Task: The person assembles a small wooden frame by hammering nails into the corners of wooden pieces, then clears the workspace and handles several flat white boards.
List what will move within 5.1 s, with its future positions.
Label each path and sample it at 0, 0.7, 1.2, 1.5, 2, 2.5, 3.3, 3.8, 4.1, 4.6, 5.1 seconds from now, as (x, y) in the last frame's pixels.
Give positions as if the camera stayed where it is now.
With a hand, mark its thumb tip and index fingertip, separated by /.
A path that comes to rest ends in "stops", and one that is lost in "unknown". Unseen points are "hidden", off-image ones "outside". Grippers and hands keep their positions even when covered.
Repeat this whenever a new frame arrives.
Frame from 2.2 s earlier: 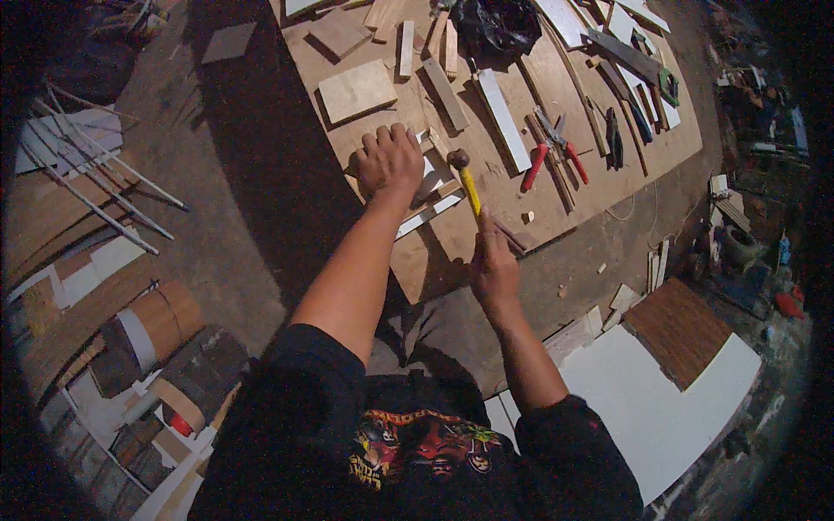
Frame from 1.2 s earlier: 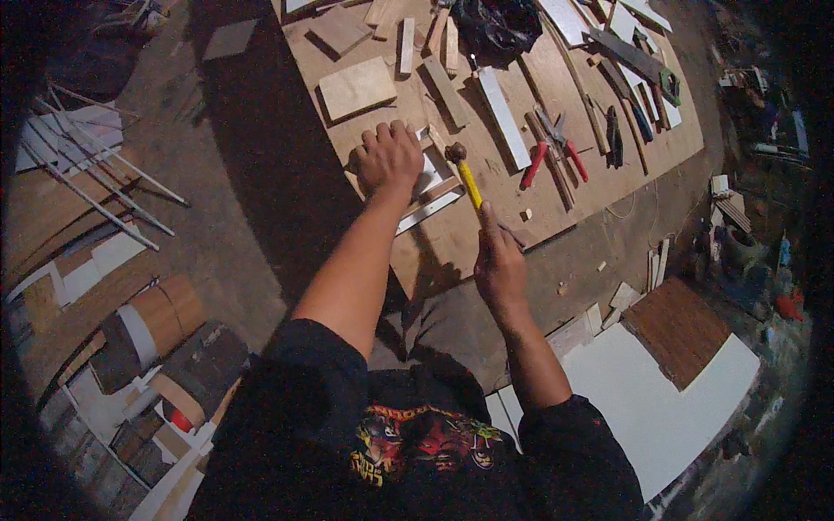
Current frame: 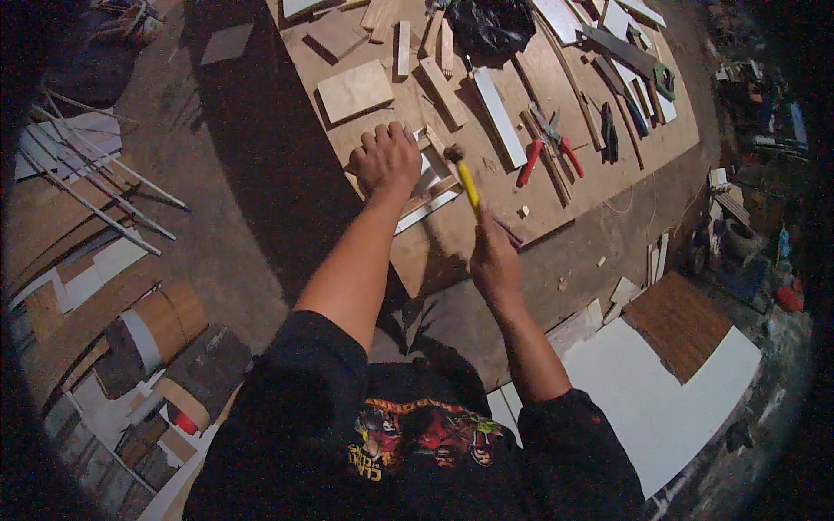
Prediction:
yellow-handled hammer: (473, 197) (471, 196) (497, 195) (507, 179) stops
small wooden frame with white panel: (417, 181) (414, 179) (416, 181) (405, 182) (400, 181) (411, 182) (399, 174) (404, 167) (413, 173) stops
left hand: (405, 133)/(394, 136) (406, 129)/(395, 132) (406, 135)/(395, 134) (361, 123)/(361, 126) (359, 198)/(365, 206) (348, 184)/(357, 191) (336, 180)/(350, 187) (360, 149)/(351, 148) (429, 94)/(423, 91) (466, 78)/(467, 55) (469, 83)/(466, 59)
right hand: (482, 231)/(486, 200) (478, 232)/(483, 200) (496, 223)/(502, 195) (510, 205)/(511, 181) (446, 177)/(449, 164) (451, 191)/(456, 181) (447, 174)/(455, 162) (447, 170)/(454, 161) (451, 127)/(456, 116) (484, 29)/(485, 23) (486, 30)/(491, 33)

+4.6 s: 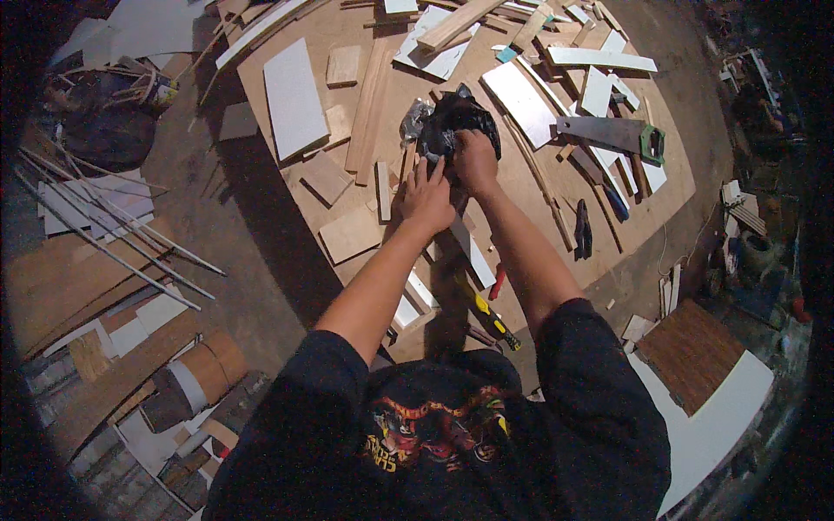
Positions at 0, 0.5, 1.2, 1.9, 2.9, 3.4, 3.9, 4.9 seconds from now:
yellow-handled hammer: (482, 305) (482, 305) (482, 305) (482, 305) (471, 289) (472, 286) (469, 299) (435, 321)
small metal nail: hidden hidden (411, 245) (401, 264) (409, 273) (409, 274) (408, 277) (410, 283)
left hand: (442, 202)/(443, 176) (447, 204)/(443, 178) (407, 253)/(407, 245) (402, 266)/(396, 259) (407, 276)/(403, 272) (406, 276)/(403, 273) (406, 279)/(402, 275) (408, 285)/(407, 278)
right hand: (457, 144)/(458, 135) (462, 139)/(467, 140) (414, 243)/(417, 223) (420, 298)/(425, 285) (470, 281)/(477, 265) (473, 277)/(477, 271) (467, 291)/(469, 273) (452, 321)/(447, 296)

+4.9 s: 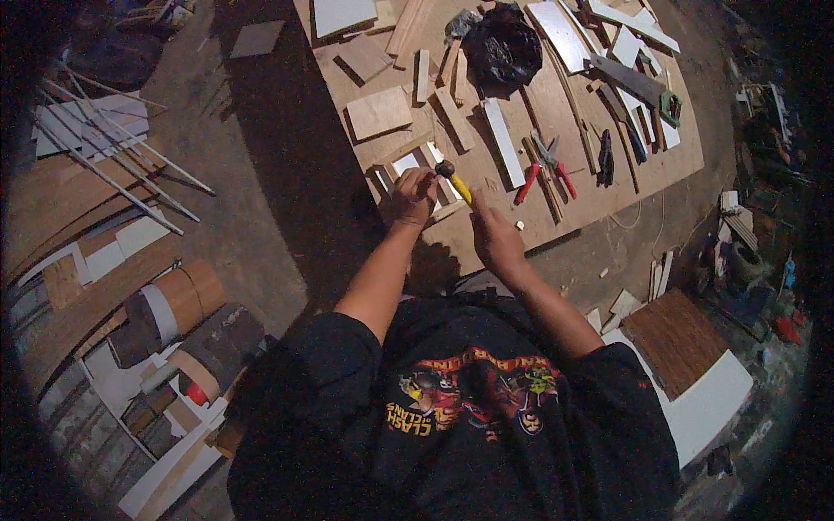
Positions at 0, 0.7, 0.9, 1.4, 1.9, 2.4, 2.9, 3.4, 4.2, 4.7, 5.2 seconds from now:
left hand: (433, 179)/(433, 171) (432, 183)/(433, 171) (421, 154)/(419, 139) (427, 138)/(409, 117) stops

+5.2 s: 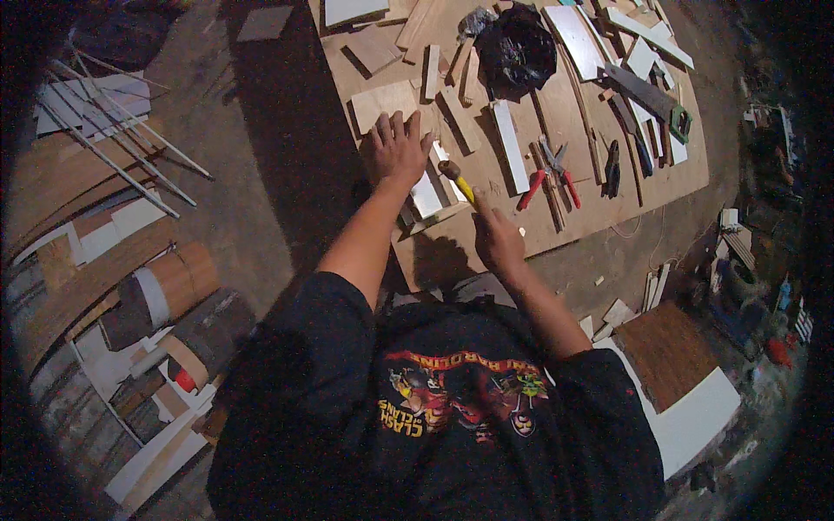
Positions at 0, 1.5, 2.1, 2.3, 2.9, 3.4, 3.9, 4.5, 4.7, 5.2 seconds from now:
yellow-handled hammer: (473, 199) (473, 195) (470, 193) (467, 197) (509, 182) (512, 189) stops
small wooden frame with white panel: (422, 188) (423, 187) (423, 183) (423, 187) (420, 180) (413, 176) (408, 190) (407, 301) (400, 338) (455, 360)
left hand: (431, 134)/(416, 110) (429, 134)/(416, 111) (430, 132)/(416, 110) (430, 135)/(415, 113) (409, 148)/(393, 128) (391, 185)/(384, 183) (368, 206)/(364, 187) (402, 305)/(402, 262) (409, 345)/(430, 307) (459, 354)/(491, 358)
right hand: (479, 222)/(476, 189) (477, 224)/(477, 184) (478, 217)/(474, 185) (477, 220)/(473, 189) (503, 199)/(506, 171) (442, 197)/(455, 181) (461, 193)/(458, 183) (449, 294)/(435, 287) (425, 350)/(434, 326) (518, 353)/(514, 340)

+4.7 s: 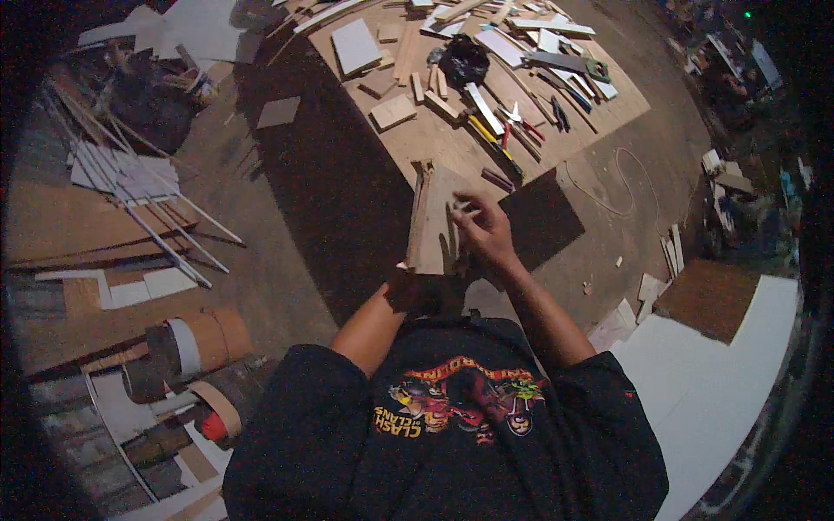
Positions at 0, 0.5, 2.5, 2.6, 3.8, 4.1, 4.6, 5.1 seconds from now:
small wooden frame with white panel: (437, 219) (500, 251) (673, 258) (675, 255) (705, 138) (701, 116) (688, 83) (677, 76)
left hand: (444, 217)/(454, 200) (489, 224)/(522, 239) (666, 243)/(653, 225) (667, 241)/(656, 225) (684, 123)/(679, 131) (682, 107)/(677, 114) (674, 81)/(666, 83) (666, 76)/(659, 76)
right hand: (458, 211)/(459, 194) (540, 220)/(535, 224) (669, 253)/(663, 247) (673, 251)/(667, 244) (703, 161)/(698, 159) (700, 138)/(695, 138) (689, 106)/(685, 107) (676, 97)/(674, 99)

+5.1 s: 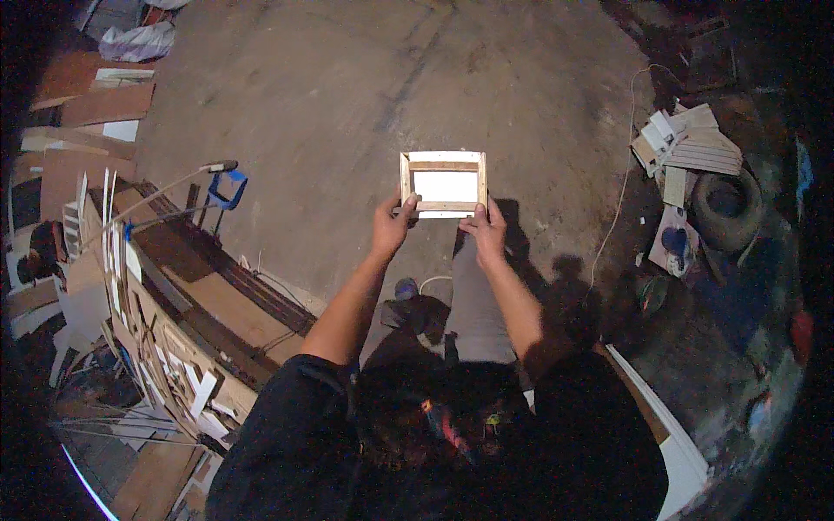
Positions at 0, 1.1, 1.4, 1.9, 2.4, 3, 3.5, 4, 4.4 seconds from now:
small wooden frame with white panel: (443, 184) (472, 125) stops
left hand: (414, 196)/(406, 184) (461, 139)/(459, 129) (445, 170)/(440, 171) (393, 235)/(393, 241) (391, 206)/(394, 212) (335, 344)/(349, 333) (335, 444)/(336, 432) (334, 484)/(335, 478) (322, 494)/(324, 484)
right hand: (477, 205)/(480, 193) (480, 157)/(492, 149) (469, 156)/(477, 141) (478, 152)/(479, 138) (399, 201)/(406, 192) (351, 341)/(347, 328) (345, 448)/(339, 434) (339, 485)/(333, 475) (327, 494)/(319, 483)

